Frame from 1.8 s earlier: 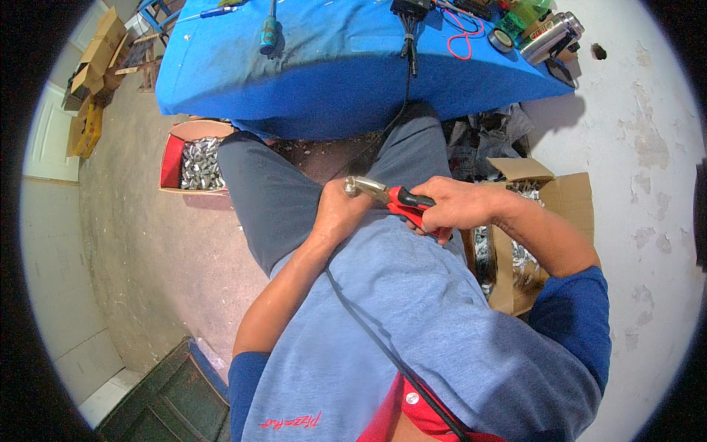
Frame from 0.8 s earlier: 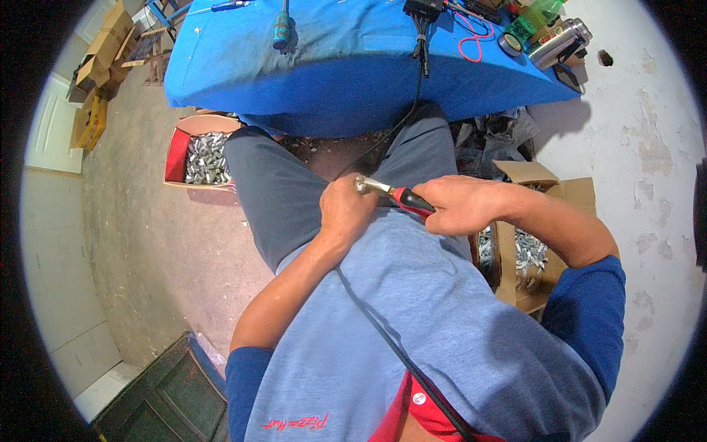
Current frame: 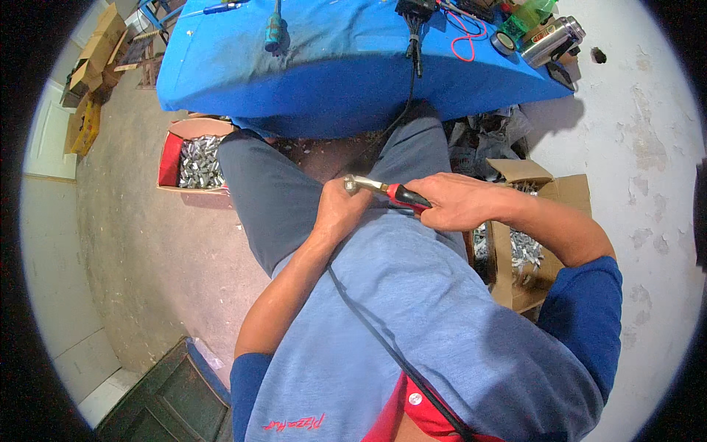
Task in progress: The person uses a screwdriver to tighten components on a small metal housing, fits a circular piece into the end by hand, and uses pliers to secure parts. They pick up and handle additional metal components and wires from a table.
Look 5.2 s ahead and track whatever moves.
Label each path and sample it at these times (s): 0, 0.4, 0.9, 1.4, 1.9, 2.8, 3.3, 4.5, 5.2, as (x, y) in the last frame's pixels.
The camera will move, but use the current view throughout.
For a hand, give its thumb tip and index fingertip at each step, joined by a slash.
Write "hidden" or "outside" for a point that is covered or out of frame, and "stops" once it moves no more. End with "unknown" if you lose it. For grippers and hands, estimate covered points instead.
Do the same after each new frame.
red and black pliers: (397, 193) (397, 198) (397, 197) (399, 200) (399, 200) (401, 174) (405, 189) (400, 185) (398, 181)
left hand: (366, 192)/(366, 196) (367, 190)/(365, 195) (367, 189)/(364, 189) (360, 187)/(357, 187) (361, 189)/(356, 188) (367, 180)/(361, 189) (371, 188)/(364, 202) (369, 184)/(371, 192) (373, 187)/(379, 188)
right hand: (430, 215)/(423, 208) (430, 221)/(430, 215) (427, 226)/(423, 221) (429, 227)/(423, 227) (424, 227)/(415, 228) (423, 186)/(414, 160) (427, 215)/(413, 202) (423, 210)/(411, 168) (418, 199)/(410, 166)

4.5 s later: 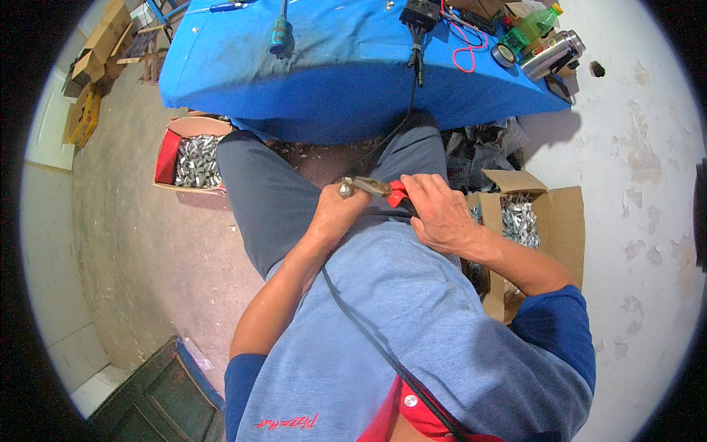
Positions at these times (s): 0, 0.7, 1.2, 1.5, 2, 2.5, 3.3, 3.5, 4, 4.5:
red and black pliers: (398, 192) (396, 188) (402, 203) (402, 190) (394, 189) (396, 189) (397, 192) (382, 169) (366, 165) (366, 168)
small metal housing: (346, 190) (351, 191) (343, 188) (344, 191) (348, 192) (348, 193) (353, 193) (357, 196) (361, 196) (363, 199)
left hand: (367, 190)/(369, 198) (371, 193)/(376, 194) (363, 192)/(362, 202) (364, 194)/(360, 204) (367, 196)/(371, 193) (366, 198)/(372, 195) (367, 197)/(358, 209) (370, 200)/(362, 209) (374, 202)/(366, 210) (379, 208)/(373, 212)
right hand: (419, 218)/(409, 176) (415, 207)/(408, 173) (424, 226)/(415, 196) (424, 214)/(412, 180) (416, 205)/(410, 178) (419, 200)/(412, 182) (413, 215)/(402, 200) (387, 195)/(385, 183) (370, 190)/(362, 174) (374, 192)/(361, 173)

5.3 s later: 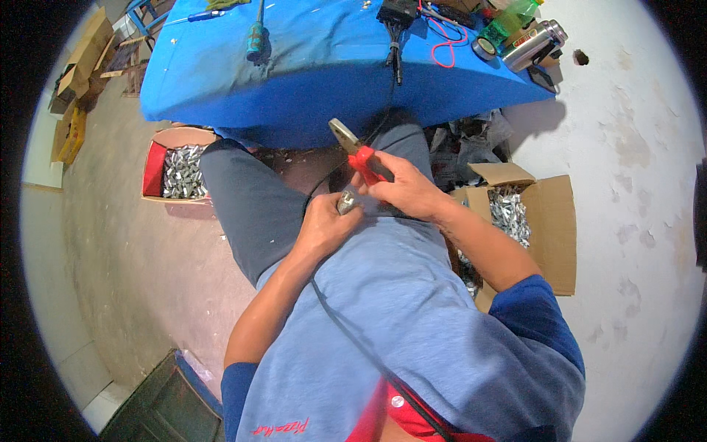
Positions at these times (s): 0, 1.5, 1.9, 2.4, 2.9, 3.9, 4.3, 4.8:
red and black pliers: (362, 159) (387, 189) (385, 190) (388, 197) (392, 187) (346, 169) (341, 169) (343, 174)
left hand: (359, 207)/(349, 218) (362, 208)/(364, 208) (364, 209)/(364, 212) (362, 208)/(363, 214) (363, 210)/(352, 224) (365, 211)/(361, 219) (367, 207)/(362, 213) (364, 209)/(364, 203)
right hand: (371, 191)/(356, 174) (414, 198)/(395, 171) (411, 199)/(396, 175) (410, 211)/(397, 188) (395, 217)/(386, 205) (358, 195)/(349, 183) (358, 196)/(347, 183) (354, 202)/(338, 180)

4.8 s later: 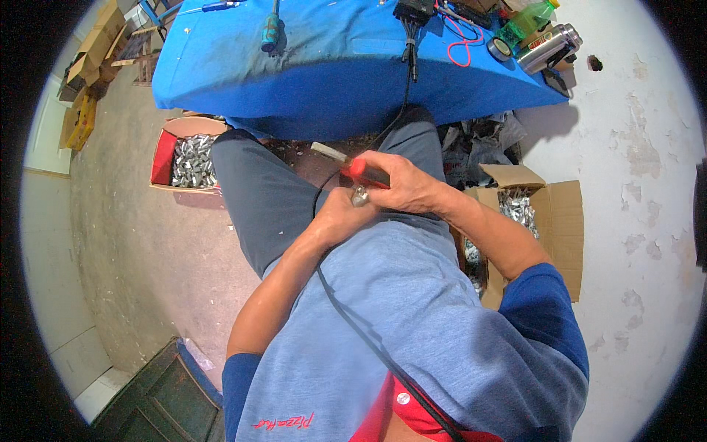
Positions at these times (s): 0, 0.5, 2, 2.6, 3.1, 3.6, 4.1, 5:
red and black pliers: (356, 168) (366, 165) (380, 154) (359, 165) (364, 174) (363, 163) (356, 172) (352, 183)
left hand: (376, 205)/(375, 198) (378, 202)/(374, 211) (377, 205)/(366, 216) (376, 207)/(373, 215) (380, 207)/(377, 210) (380, 206)/(378, 212) (379, 210)/(378, 209) (372, 212)/(363, 215)
right hand: (366, 197)/(351, 174) (369, 194)/(360, 175) (373, 186)/(366, 166) (369, 192)/(357, 177) (372, 193)/(361, 171) (370, 191)/(356, 173) (369, 193)/(355, 171) (369, 200)/(352, 176)

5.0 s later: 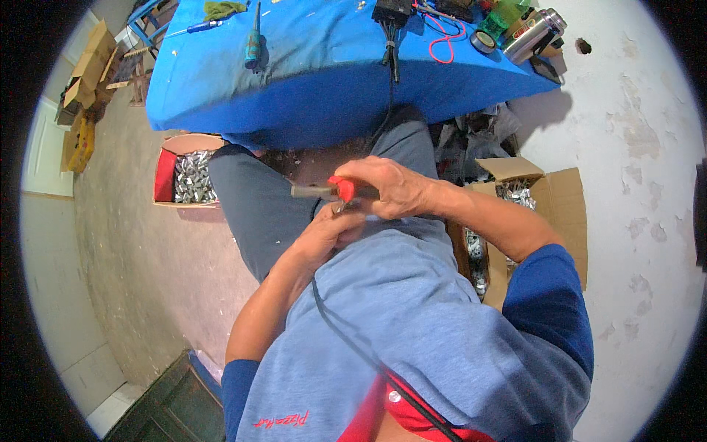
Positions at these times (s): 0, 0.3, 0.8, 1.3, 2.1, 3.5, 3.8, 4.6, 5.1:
red and black pliers: (340, 189) (349, 164) (358, 163) (388, 189) (388, 202) (384, 172) (379, 168) (327, 28) (327, 28)
small metal housing: (339, 208) (343, 200) (351, 192) (342, 199) (337, 191) (336, 198) (337, 196) (339, 202) (321, 202)
left hand: (362, 216)/(355, 219) (351, 207)/(341, 222) (350, 193)/(347, 221) (354, 200)/(347, 220) (352, 194)/(349, 206) (355, 198)/(357, 207) (355, 197)/(357, 204) (358, 205)/(355, 218) (339, 207)/(340, 218)
right hand: (358, 204)/(339, 182) (352, 197)/(339, 181) (365, 189)/(354, 168) (398, 207)/(383, 204) (404, 226)/(394, 232) (404, 202)/(381, 168) (395, 195)/(379, 177) (282, 89)/(278, 83) (322, 155)/(326, 150)

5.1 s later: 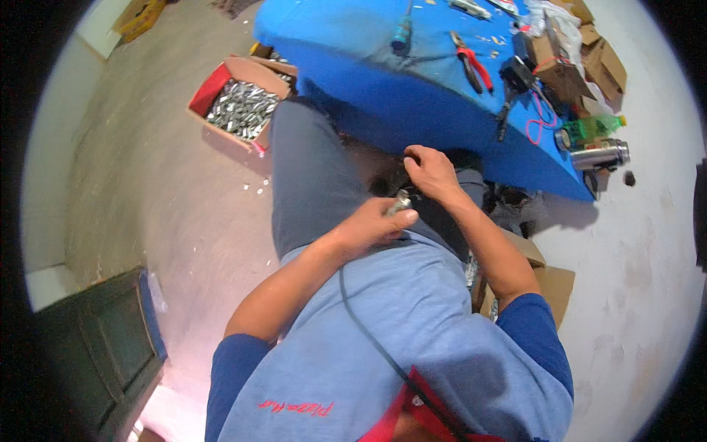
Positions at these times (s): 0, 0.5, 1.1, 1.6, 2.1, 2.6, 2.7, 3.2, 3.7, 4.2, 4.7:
small metal housing: (399, 204) (403, 208) (485, 167) hidden hidden hidden hidden hidden hidden hidden hidden
left hand: (417, 218)/(405, 226) (423, 216)/(414, 222) (419, 210)/(405, 223) (390, 182)/(387, 202) (380, 157)/(397, 193) (369, 123)/(424, 157) (374, 123)/(429, 155) (432, 155)/(453, 181) (431, 151)/(455, 169) (385, 121)/(445, 158) (411, 139)/(456, 165)
right hand: (402, 161)/(403, 157) (420, 203)/(405, 195) (503, 172)/(499, 159) (418, 107)/(403, 105) (492, 172)/(481, 142) (609, 308)/(654, 242) (470, 203)/(496, 145) (432, 175)/(429, 168) (441, 154)/(446, 159) (494, 146)/(464, 143) (439, 163)/(433, 163)

